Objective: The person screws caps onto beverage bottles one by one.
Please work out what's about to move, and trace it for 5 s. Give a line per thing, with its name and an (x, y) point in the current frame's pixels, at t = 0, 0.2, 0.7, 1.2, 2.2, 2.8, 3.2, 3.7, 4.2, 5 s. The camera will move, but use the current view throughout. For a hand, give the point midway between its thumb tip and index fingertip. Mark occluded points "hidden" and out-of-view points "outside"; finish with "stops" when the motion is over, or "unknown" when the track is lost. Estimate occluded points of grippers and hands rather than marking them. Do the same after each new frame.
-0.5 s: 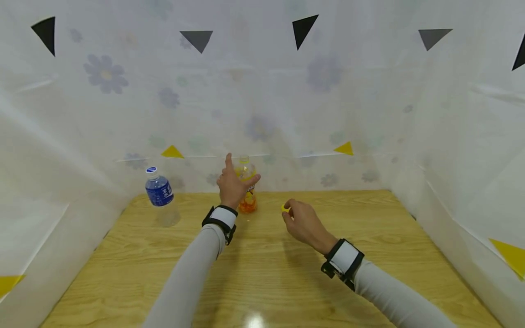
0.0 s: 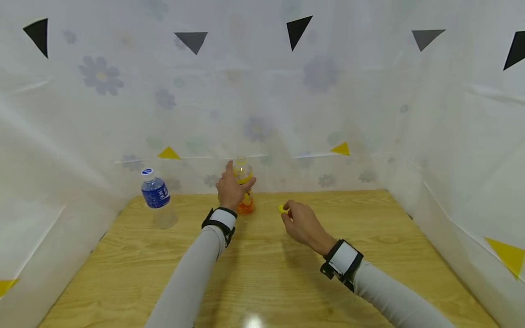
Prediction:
yellow-labeled bottle with orange drink: (244, 188) (244, 188) (248, 187) (256, 197) (260, 209) stops
yellow bottle cap: (282, 209) (282, 209) (282, 209) (282, 209) (282, 209) (282, 209) (284, 204) (285, 198) (287, 192) (288, 204)
left hand: (245, 169) (247, 170) (252, 169) (266, 179) (271, 197) stops
right hand: (283, 213) (284, 213) (285, 212) (285, 214) (286, 206) (284, 190) (283, 208) (286, 204) (288, 194) (288, 204)

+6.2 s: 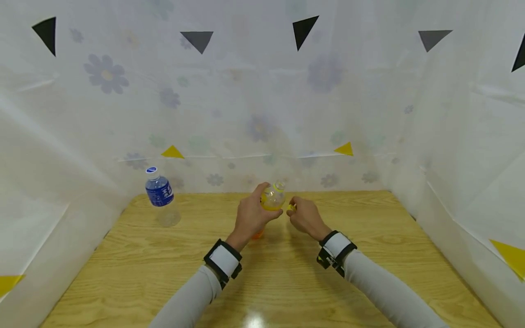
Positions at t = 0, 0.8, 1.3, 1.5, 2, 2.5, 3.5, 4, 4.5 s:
yellow bottle cap: (291, 208) (286, 176) (282, 183) stops
right hand: (291, 209) (286, 177) (281, 183) (282, 184) (282, 185) (281, 184) (280, 184) (283, 185) (284, 187)

